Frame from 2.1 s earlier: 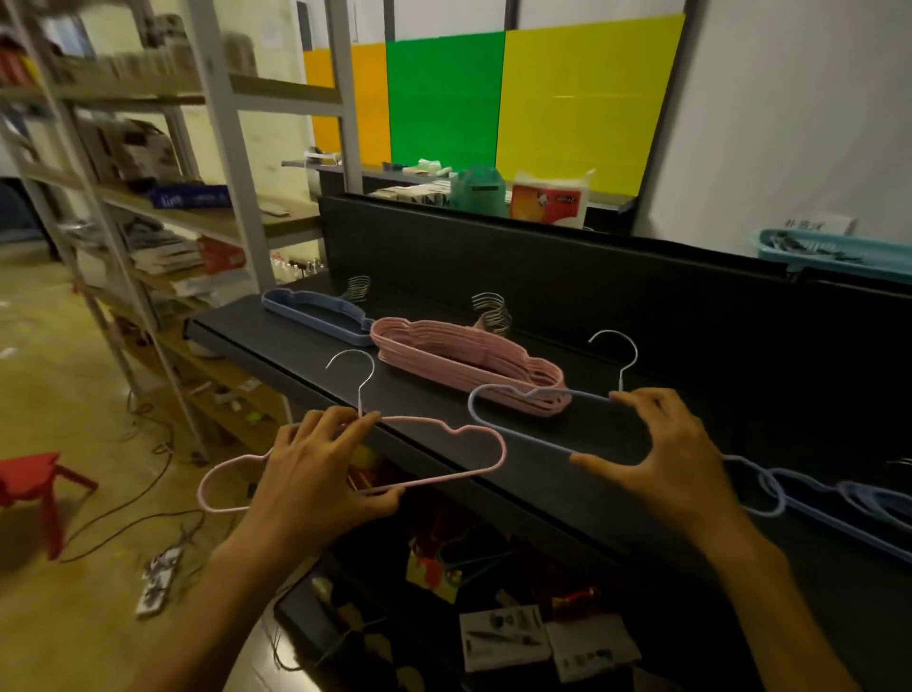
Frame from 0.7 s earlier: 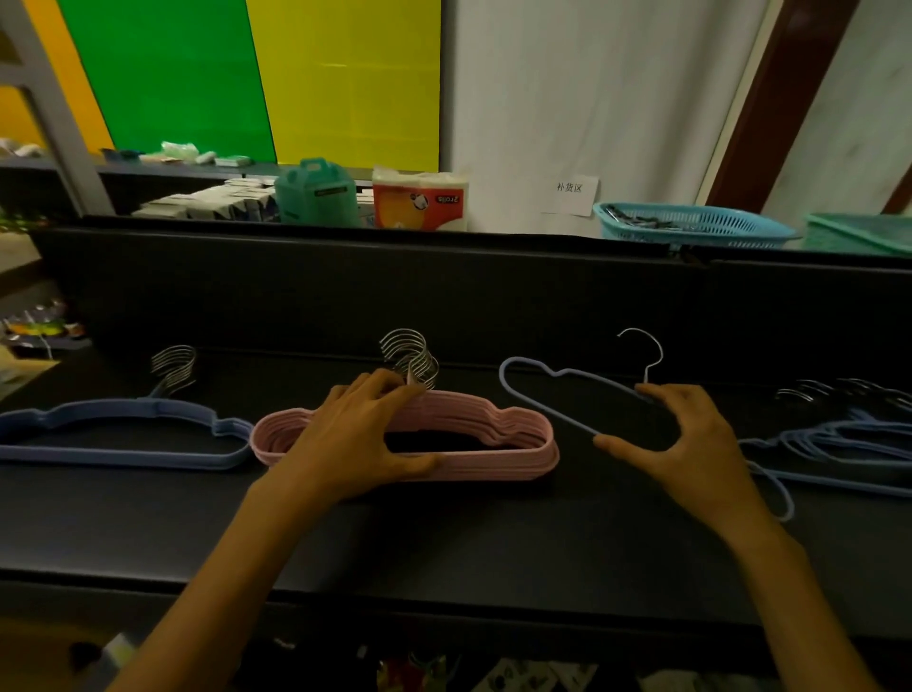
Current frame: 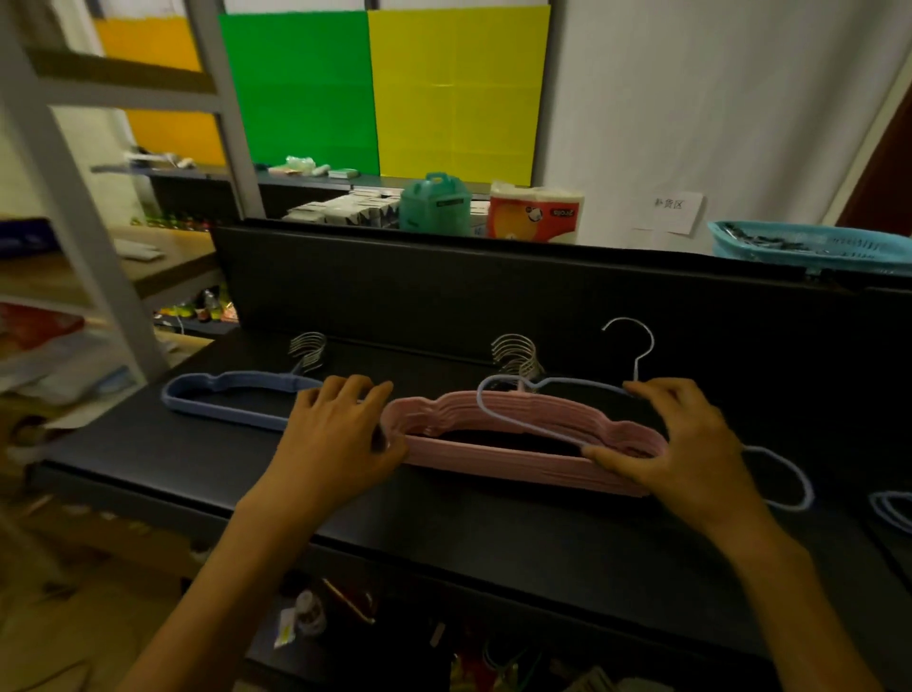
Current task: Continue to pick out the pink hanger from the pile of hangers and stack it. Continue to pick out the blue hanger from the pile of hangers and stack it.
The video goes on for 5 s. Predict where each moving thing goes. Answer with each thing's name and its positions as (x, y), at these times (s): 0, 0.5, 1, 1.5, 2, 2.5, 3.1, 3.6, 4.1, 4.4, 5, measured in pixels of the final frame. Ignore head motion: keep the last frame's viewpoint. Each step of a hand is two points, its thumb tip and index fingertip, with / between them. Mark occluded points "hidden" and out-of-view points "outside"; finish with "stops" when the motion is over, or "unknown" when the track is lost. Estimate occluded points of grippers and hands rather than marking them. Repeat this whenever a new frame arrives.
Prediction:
blue hanger: (641, 431) (457, 410) (373, 412) (370, 421) (371, 411) stops
left hand: (413, 434)/(396, 365) (155, 454)/(155, 388) (118, 404)/(121, 346) (186, 365)/(194, 314) (178, 384)/(197, 335) (234, 440)/(263, 380) (643, 627)/(667, 522) outside outside outside outside
right hand: (589, 454)/(626, 383) (298, 441)/(357, 369) (207, 413)/(263, 357) (216, 406)/(273, 359) (219, 403)/(275, 353) (317, 484)/(367, 435) outside outside outside outside outside

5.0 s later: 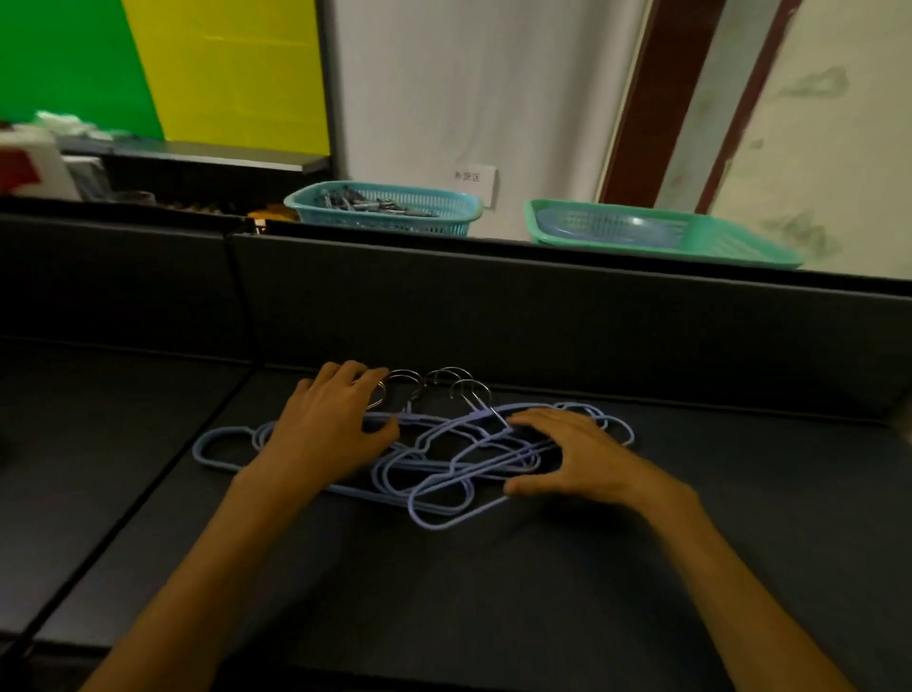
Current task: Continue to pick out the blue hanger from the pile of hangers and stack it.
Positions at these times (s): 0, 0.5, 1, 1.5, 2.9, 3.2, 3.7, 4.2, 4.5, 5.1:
blue hanger: (520, 457) (558, 446) (689, 447) (697, 450) (30, 510) outside outside outside outside outside
blue hanger: hidden (475, 443) (475, 443) (474, 437) outside outside outside outside outside outside
left hand: (404, 415)/(389, 352) (441, 434)/(420, 373) (543, 454)/(495, 398) (537, 453)/(498, 396) outside outside outside outside outside outside
right hand: (509, 488)/(508, 413) (551, 490)/(539, 407) (660, 484)/(664, 403) (666, 485)/(671, 404) outside/(30, 449) outside outside outside outside outside

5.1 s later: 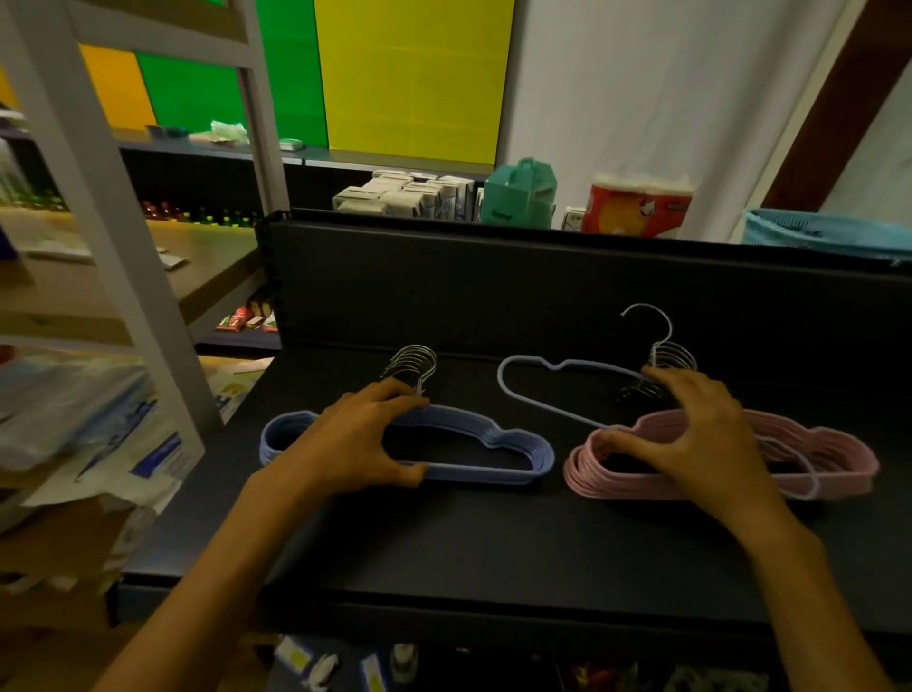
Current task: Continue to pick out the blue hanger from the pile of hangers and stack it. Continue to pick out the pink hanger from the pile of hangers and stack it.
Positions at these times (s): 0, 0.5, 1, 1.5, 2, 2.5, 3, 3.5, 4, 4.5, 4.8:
blue hanger: (653, 415) (601, 420) (448, 419) (402, 432) (402, 439) stops
left hand: (432, 468)/(436, 390) (391, 449)/(377, 376) (286, 436)/(274, 357) (293, 435)/(292, 355) (346, 430)/(348, 361) (615, 486)/(610, 397) outside outside outside outside outside
right hand: (605, 440)/(645, 364) (554, 451)/(585, 370) (393, 447)/(431, 364) (361, 460)/(399, 384) (438, 440)/(461, 388) (767, 560)/(795, 503) outside outside outside outside outside

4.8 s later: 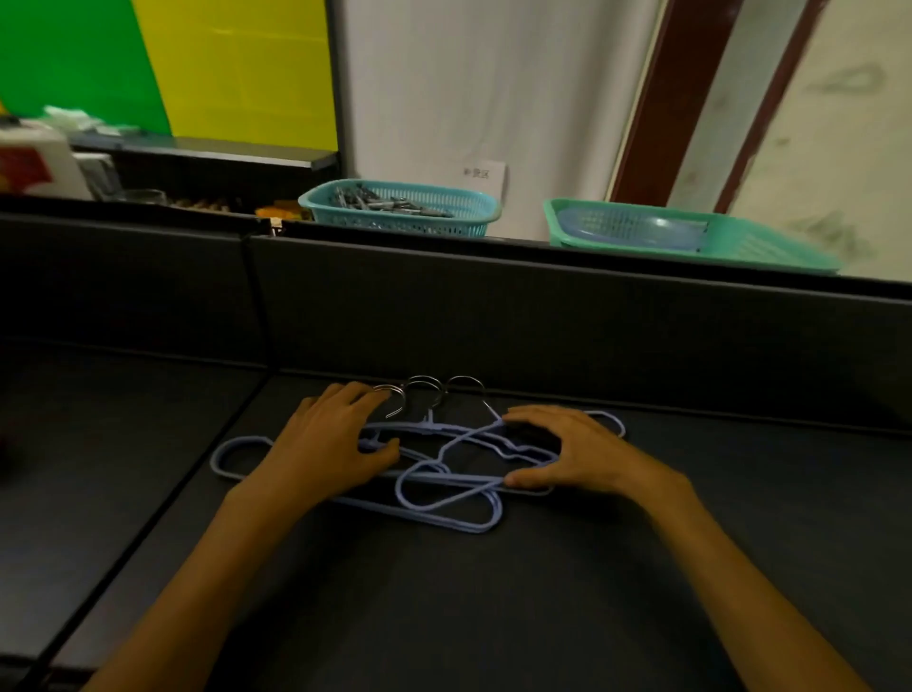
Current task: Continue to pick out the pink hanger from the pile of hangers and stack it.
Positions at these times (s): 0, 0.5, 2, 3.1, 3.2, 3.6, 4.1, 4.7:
blue hanger: (513, 455) (562, 461) (667, 481) (247, 525) (153, 536) outside outside outside
blue hanger: (428, 452) (428, 452) (423, 457) outside outside outside outside outside
left hand: (404, 437)/(395, 376) (432, 452)/(422, 390) (480, 500)/(452, 412) outside outside outside outside outside
right hand: (507, 479)/(500, 413) (548, 494)/(540, 418) (641, 523)/(655, 430) (39, 670)/(166, 490) outside/(52, 503) outside outside outside

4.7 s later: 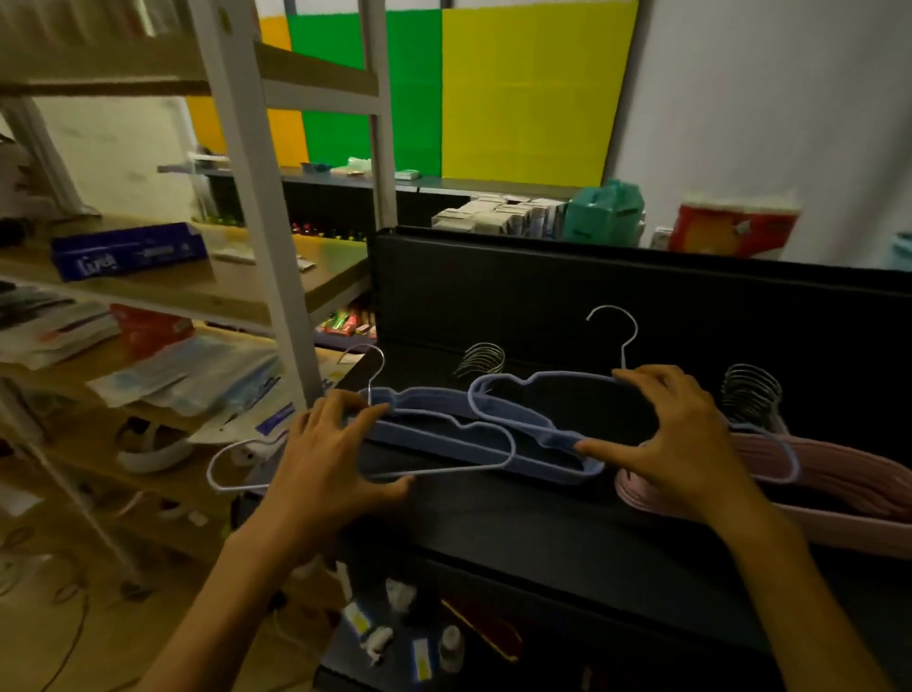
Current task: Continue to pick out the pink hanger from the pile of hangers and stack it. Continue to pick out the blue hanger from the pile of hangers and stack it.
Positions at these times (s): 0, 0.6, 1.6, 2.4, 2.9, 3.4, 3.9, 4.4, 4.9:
blue hanger: (630, 418) (700, 455) (581, 424) (464, 422) (479, 428) stops
blue hanger: (363, 447) (458, 414) (456, 419) hidden hidden hidden hidden hidden hidden
left hand: (416, 481)/(392, 397) (493, 449)/(491, 373) (406, 416)/(404, 356) (376, 397)/(387, 339) (516, 435)/(527, 371) outside outside outside outside
right hand: (584, 444)/(615, 370) (630, 469)/(690, 399) (520, 442)/(566, 371) (419, 438)/(461, 375) (625, 500)/(659, 442) outside outside outside outside

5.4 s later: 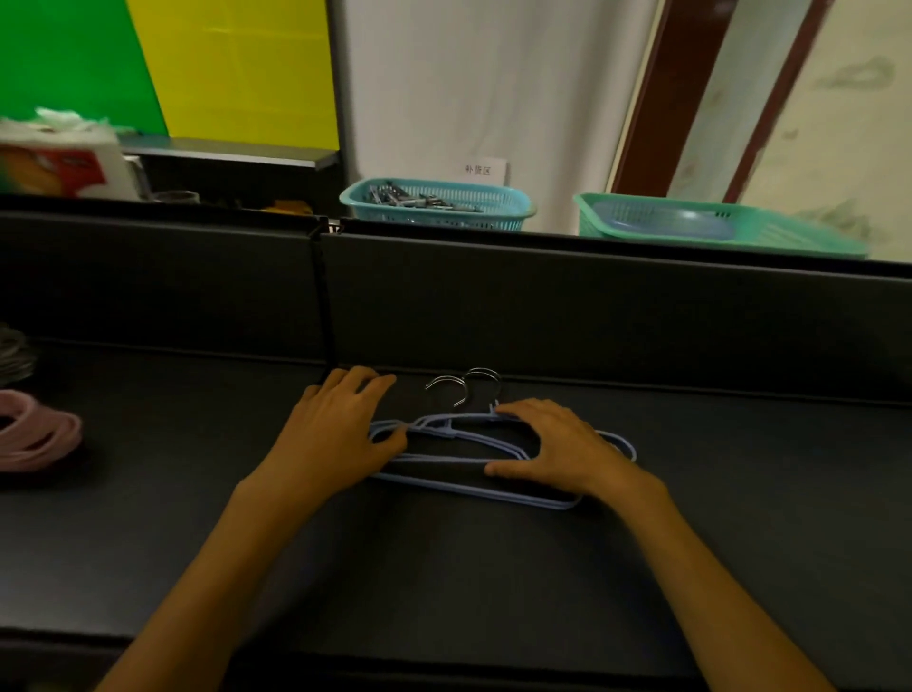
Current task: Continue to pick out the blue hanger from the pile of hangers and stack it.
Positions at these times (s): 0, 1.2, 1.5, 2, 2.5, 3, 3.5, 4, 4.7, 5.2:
blue hanger: (502, 441) (706, 434) (716, 430) (609, 447) (178, 551) outside outside outside outside outside
blue hanger: hidden (491, 437) (473, 433) (298, 497) outside outside outside outside outside outside
left hand: (411, 425)/(398, 360) (540, 464)/(507, 398) (531, 462)/(494, 378) (371, 526)/(321, 438) outside outside outside outside outside outside
right hand: (486, 467)/(493, 400) (665, 458)/(681, 387) (675, 458)/(690, 380) (575, 486)/(589, 391) (117, 622)/(190, 469) outside outside outside outside outside

